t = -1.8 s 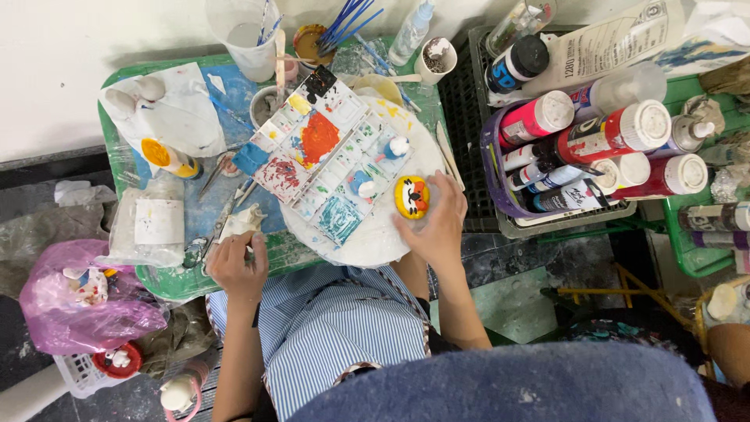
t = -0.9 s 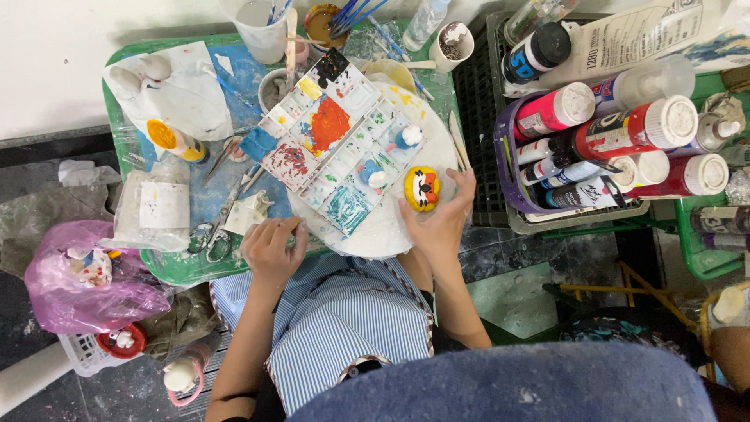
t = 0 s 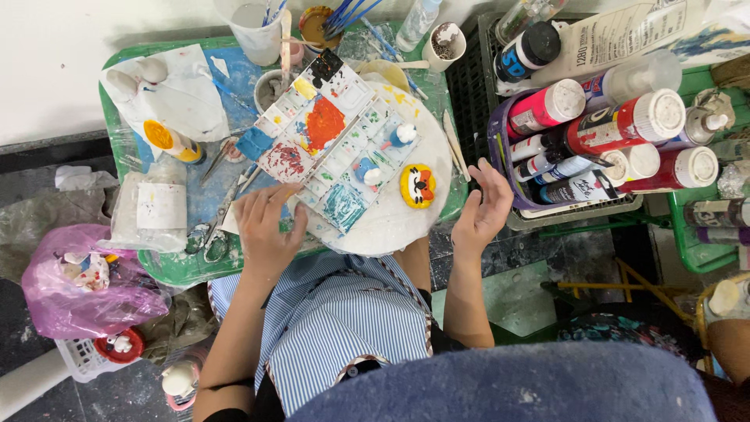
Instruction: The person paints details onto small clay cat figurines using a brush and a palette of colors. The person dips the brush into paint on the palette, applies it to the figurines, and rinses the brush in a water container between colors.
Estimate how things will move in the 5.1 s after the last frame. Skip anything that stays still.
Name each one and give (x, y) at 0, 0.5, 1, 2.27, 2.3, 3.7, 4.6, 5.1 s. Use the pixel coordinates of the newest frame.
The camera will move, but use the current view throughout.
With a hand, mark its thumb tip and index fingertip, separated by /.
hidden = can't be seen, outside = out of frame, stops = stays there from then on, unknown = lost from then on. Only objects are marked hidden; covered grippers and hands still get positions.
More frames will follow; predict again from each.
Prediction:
blue and white clay figurine: (368, 173) (368, 173) (368, 173) (368, 173) (368, 173) (371, 177) (471, 157) (471, 171)
left hand: (300, 204)/(294, 187) (322, 212)/(314, 191) (303, 215)/(300, 214) (285, 184)/(265, 157) (289, 186)/(271, 159) (277, 187)/(246, 158) (350, 171)/(346, 144) (398, 152)/(386, 97)
right hand: (475, 190)/(491, 172) (362, 202)/(398, 161) (436, 192)/(450, 186) (387, 205)/(412, 170) (379, 209)/(407, 169) (357, 183)/(394, 141) (455, 160)/(522, 117) (452, 176)/(516, 132)

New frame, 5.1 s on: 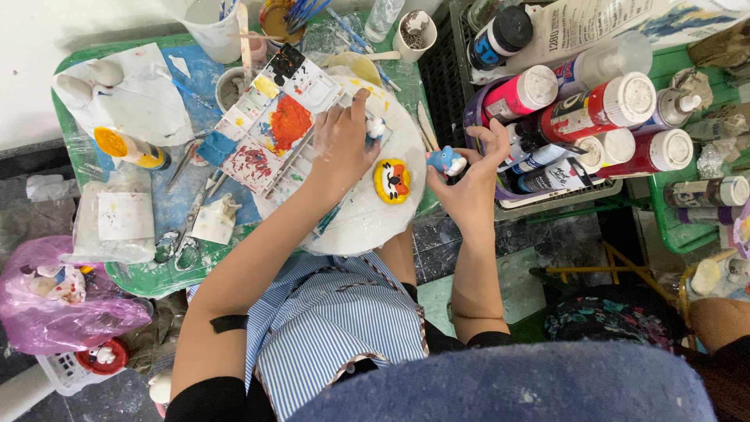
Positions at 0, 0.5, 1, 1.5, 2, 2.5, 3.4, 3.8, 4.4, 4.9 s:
blue and white clay figurine: (448, 162) (445, 164) (354, 202) (378, 181) (331, 188) (310, 192) (170, 229) (93, 228) (111, 230) (113, 231)
left hand: (376, 145)/(360, 89) (369, 147)/(347, 92) (233, 184)/(201, 158) (216, 191)/(192, 170) (178, 219)/(170, 212) (148, 222)/(71, 207) (131, 232)/(62, 224) (110, 250)/(78, 235) (105, 255)/(85, 242) (108, 258)/(78, 247)
right hand: (431, 167)/(493, 120) (430, 170)/(487, 124) (345, 214)/(369, 163) (366, 192)/(398, 144) (324, 203)/(339, 145) (306, 207)/(313, 149) (175, 240)/(115, 191) (102, 236)/(32, 203) (123, 235)/(56, 217) (129, 242)/(61, 217)

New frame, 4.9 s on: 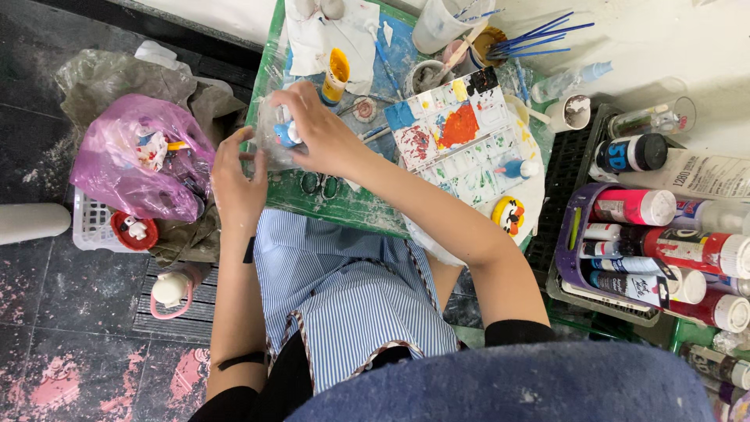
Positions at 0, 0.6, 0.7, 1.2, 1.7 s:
clear plastic pack with white label: (277, 132) (298, 126) stops
left hand: (260, 152)/(248, 129) (400, 161)/(403, 135) (416, 157)/(421, 127) (414, 150)/(420, 122) (419, 138)/(417, 104)
right hand: (287, 149)/(274, 100) (515, 172)/(572, 138) (520, 185)/(582, 149) (507, 177)/(557, 126) (513, 174)/(576, 125)

